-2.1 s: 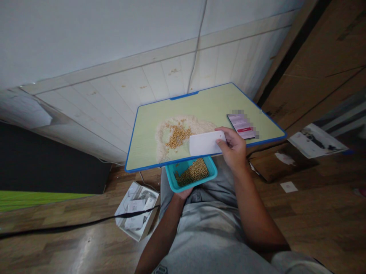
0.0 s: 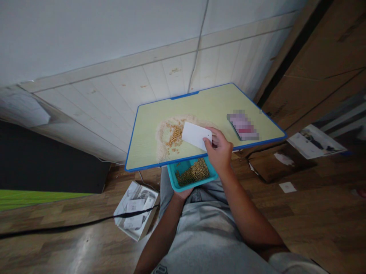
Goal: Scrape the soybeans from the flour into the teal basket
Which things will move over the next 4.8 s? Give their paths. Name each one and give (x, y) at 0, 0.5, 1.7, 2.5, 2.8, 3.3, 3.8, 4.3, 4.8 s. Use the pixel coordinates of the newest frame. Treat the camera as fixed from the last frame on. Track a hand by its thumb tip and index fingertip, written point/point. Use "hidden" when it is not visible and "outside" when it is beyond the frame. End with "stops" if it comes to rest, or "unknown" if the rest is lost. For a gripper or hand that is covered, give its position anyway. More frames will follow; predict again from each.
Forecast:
white plastic scraper card: (197, 136) (193, 140) (186, 148) (189, 145) (187, 147) (187, 149) (184, 150) (187, 143) (182, 148)
right hand: (204, 139)/(204, 130) (202, 141)/(200, 133) (196, 146)/(192, 140) (199, 143)/(196, 136) (197, 145)/(194, 138) (196, 146)/(193, 140) (193, 148)/(190, 141) (196, 144)/(192, 137) (191, 146)/(187, 141)

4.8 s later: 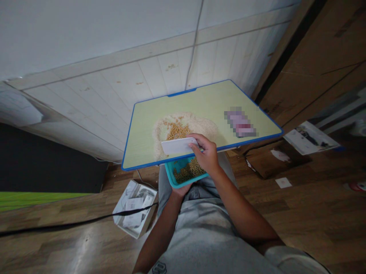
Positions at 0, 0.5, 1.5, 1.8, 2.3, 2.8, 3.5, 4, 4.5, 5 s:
white plastic scraper card: (179, 146) (178, 150) (174, 150) (173, 151) (186, 138) (179, 145) (188, 136) (186, 138) (180, 141) (179, 142)
teal plastic basket: (188, 170) (184, 170) (180, 171) (179, 170) (184, 170) (187, 171) (191, 171) stops
right hand: (188, 143)/(184, 139) (187, 146)/(183, 142) (184, 146)/(180, 142) (184, 147)/(179, 143) (194, 140)/(194, 132) (187, 146)/(184, 137) (196, 138)/(196, 130) (194, 139)/(192, 131) (189, 141)/(185, 134) (189, 141)/(185, 135)

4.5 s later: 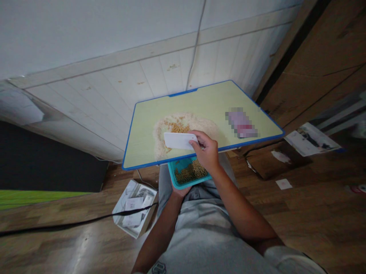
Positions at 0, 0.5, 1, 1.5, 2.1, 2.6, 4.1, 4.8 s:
white plastic scraper card: (181, 141) (180, 142) (183, 144) (181, 146) (179, 149) (184, 140) (179, 146) (181, 148)

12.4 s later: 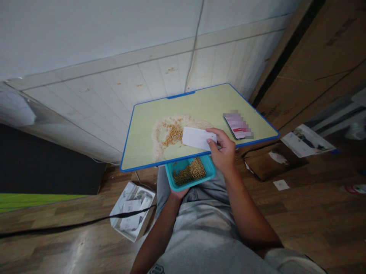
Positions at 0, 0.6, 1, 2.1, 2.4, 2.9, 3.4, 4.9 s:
white plastic scraper card: (200, 139) (194, 140) (191, 145) (206, 137) (206, 139) (206, 140) (202, 143) (195, 140)
right hand: (208, 140)/(204, 132) (203, 141)/(198, 136) (200, 143)/(195, 141) (215, 137)/(211, 132) (215, 138)/(212, 133) (215, 139)/(212, 134) (210, 142)/(208, 136) (204, 141)/(201, 135)

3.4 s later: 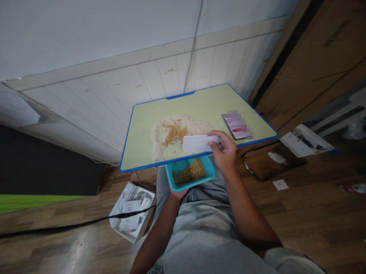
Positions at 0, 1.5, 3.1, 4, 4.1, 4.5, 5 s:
white plastic scraper card: (201, 143) (194, 140) (187, 149) stops
right hand: (209, 142)/(207, 137) (203, 141)/(200, 136) (194, 145)/(191, 143) stops

